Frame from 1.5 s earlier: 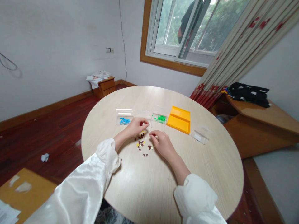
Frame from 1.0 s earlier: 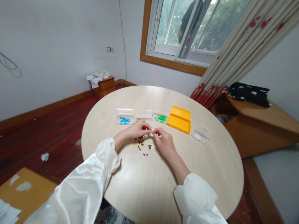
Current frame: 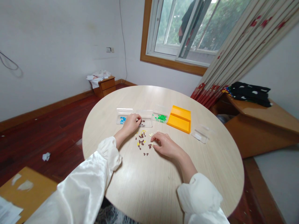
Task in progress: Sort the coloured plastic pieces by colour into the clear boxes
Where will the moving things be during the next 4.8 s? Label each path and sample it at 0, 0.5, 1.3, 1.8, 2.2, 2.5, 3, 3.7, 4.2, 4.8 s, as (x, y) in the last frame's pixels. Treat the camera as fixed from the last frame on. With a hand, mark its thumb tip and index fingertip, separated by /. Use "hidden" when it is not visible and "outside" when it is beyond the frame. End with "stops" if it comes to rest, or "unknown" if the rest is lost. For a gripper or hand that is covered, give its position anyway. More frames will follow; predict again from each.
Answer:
small brown plastic piece: (151, 144) (154, 138) (153, 133) (152, 131) (142, 120) hidden hidden hidden hidden hidden
small brown plastic piece: (149, 146) (149, 146) (149, 146) (149, 146) (149, 146) (149, 145) (153, 132) (152, 132) (144, 118) hidden
left hand: (140, 120)/(142, 121) (140, 120)/(142, 121) (153, 133)/(151, 134) (150, 131)/(151, 132) (140, 121)/(142, 122) (140, 121)/(142, 122) (151, 128)/(151, 130) (153, 134)/(154, 133) (145, 119)/(145, 119) (143, 120)/(140, 123)
right hand: (156, 145)/(152, 143) (157, 141)/(152, 139) (156, 134)/(154, 135) (155, 134)/(154, 133) (150, 148)/(148, 147) (150, 147)/(148, 148) (155, 134)/(152, 134) (154, 133)/(150, 134) (157, 132)/(153, 132) (155, 131)/(155, 135)

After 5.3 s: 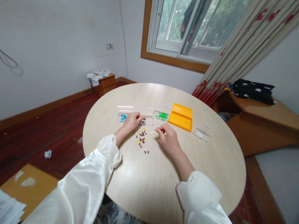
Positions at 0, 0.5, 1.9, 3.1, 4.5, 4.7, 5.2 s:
small brown plastic piece: hidden hidden hidden hidden (149, 136) (151, 130) (152, 128)
left hand: (144, 117)/(139, 122) (144, 117)/(138, 122) (149, 117)/(141, 124) (150, 124)/(149, 125) (147, 119)/(143, 123) (151, 125)/(148, 128) (152, 130)/(151, 131)
right hand: (157, 129)/(158, 133) (157, 129)/(159, 134) (156, 129)/(157, 133) (153, 131)/(149, 126) (150, 135)/(149, 138) (153, 131)/(150, 132) (153, 129)/(152, 131)

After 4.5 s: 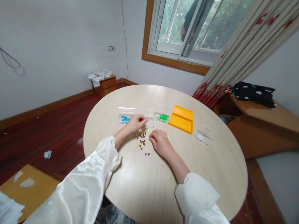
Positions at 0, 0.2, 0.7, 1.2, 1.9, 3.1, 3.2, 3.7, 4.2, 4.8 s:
small brown plastic piece: (149, 138) (152, 132) (153, 130) (151, 130) (144, 120) hidden hidden hidden hidden hidden
small brown plastic piece: hidden hidden hidden hidden hidden (149, 134) (150, 132) (152, 130) (148, 122) hidden
left hand: (148, 120)/(144, 125) (152, 126)/(149, 130) (153, 131)/(152, 133) (153, 131)/(150, 133) (145, 120)/(145, 122) (147, 120)/(142, 125) (149, 122)/(144, 127) (153, 129)/(146, 134) (148, 122)/(147, 126) (144, 120)/(144, 121)
right hand: (150, 137)/(150, 140) (153, 133)/(151, 134) (154, 131)/(152, 133) (154, 131)/(152, 132) (150, 137)/(144, 135) (152, 135)/(148, 136) (154, 134)/(150, 134) (155, 132)/(152, 133) (154, 133)/(150, 133) (145, 141)/(140, 137)

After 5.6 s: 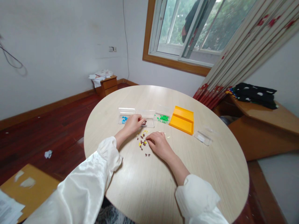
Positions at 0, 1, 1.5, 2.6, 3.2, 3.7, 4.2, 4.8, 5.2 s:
small brown plastic piece: (146, 139) (154, 131) (148, 122) hidden hidden hidden hidden hidden hidden
small brown plastic piece: hidden hidden hidden (152, 133) (153, 130) (145, 121) hidden hidden hidden
left hand: (145, 119)/(141, 125) (153, 132)/(155, 132) (148, 123)/(149, 124) (151, 127)/(149, 130) (153, 131)/(151, 133) (145, 121)/(146, 122) stops
right hand: (148, 140)/(146, 141) (156, 133)/(155, 133) (152, 135)/(147, 132) (154, 134)/(152, 134) (154, 132)/(154, 133) (147, 138)/(142, 135) (147, 138)/(142, 135) (145, 139)/(141, 137) (146, 139)/(144, 140)

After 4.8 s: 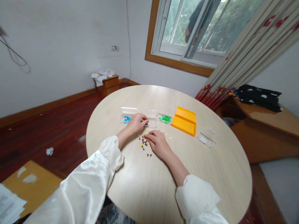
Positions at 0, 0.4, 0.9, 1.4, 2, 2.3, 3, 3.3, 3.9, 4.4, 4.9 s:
small brown plastic piece: (145, 138) (147, 138) (156, 130) (156, 130) (146, 119) hidden hidden hidden hidden hidden hidden
small brown plastic piece: hidden hidden hidden hidden (145, 142) (150, 137) (155, 130) (155, 129) (146, 120) hidden hidden
small brown plastic piece: hidden hidden hidden hidden hidden hidden hidden hidden hidden (147, 144) (153, 133)
left hand: (147, 121)/(148, 122) (148, 121)/(148, 122) (154, 131)/(155, 131) (155, 131)/(155, 131) (146, 120)/(147, 119) (148, 122)/(149, 122) (155, 133)/(155, 133) (154, 129)/(155, 129) (145, 120)/(147, 119) (147, 121)/(148, 121) (152, 126)/(151, 129)
right hand: (147, 139)/(143, 137) (148, 139)/(146, 140) (157, 130)/(155, 131) (157, 131)/(155, 130) (147, 143)/(145, 144) (151, 138)/(149, 139) (157, 131)/(156, 131) (157, 131)/(155, 130) (145, 148)/(143, 145) (148, 145)/(147, 146) (154, 135)/(153, 135)

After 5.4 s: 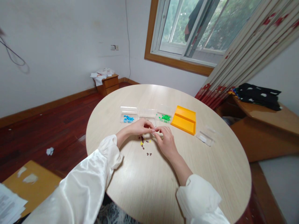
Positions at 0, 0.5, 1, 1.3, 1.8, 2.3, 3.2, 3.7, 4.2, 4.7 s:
small brown plastic piece: (154, 129) (146, 116) hidden hidden hidden hidden hidden hidden hidden hidden
small brown plastic piece: hidden (147, 142) (154, 131) (155, 130) (144, 117) hidden hidden hidden hidden hidden
small brown plastic piece: hidden hidden hidden hidden (142, 141) (145, 143) (154, 129) (143, 117) hidden hidden
small brown plastic piece: hidden hidden hidden hidden hidden (142, 138) (142, 138) (142, 138) (145, 137) (154, 130)
left hand: (156, 132)/(154, 134) (145, 119)/(147, 116) (155, 130)/(154, 133) (154, 130)/(154, 132) (143, 118)/(144, 119) (144, 119)/(146, 120) (153, 128)/(152, 129) (143, 118)/(144, 119) (146, 120)/(147, 121) (151, 132)/(153, 131)
right hand: (155, 132)/(154, 132) (147, 142)/(147, 143) (156, 132)/(154, 133) (158, 132)/(155, 132) (146, 143)/(141, 143) (146, 142)/(145, 144) (154, 132)/(153, 133) (143, 141)/(138, 140) (146, 138)/(144, 139) (155, 130)/(155, 131)

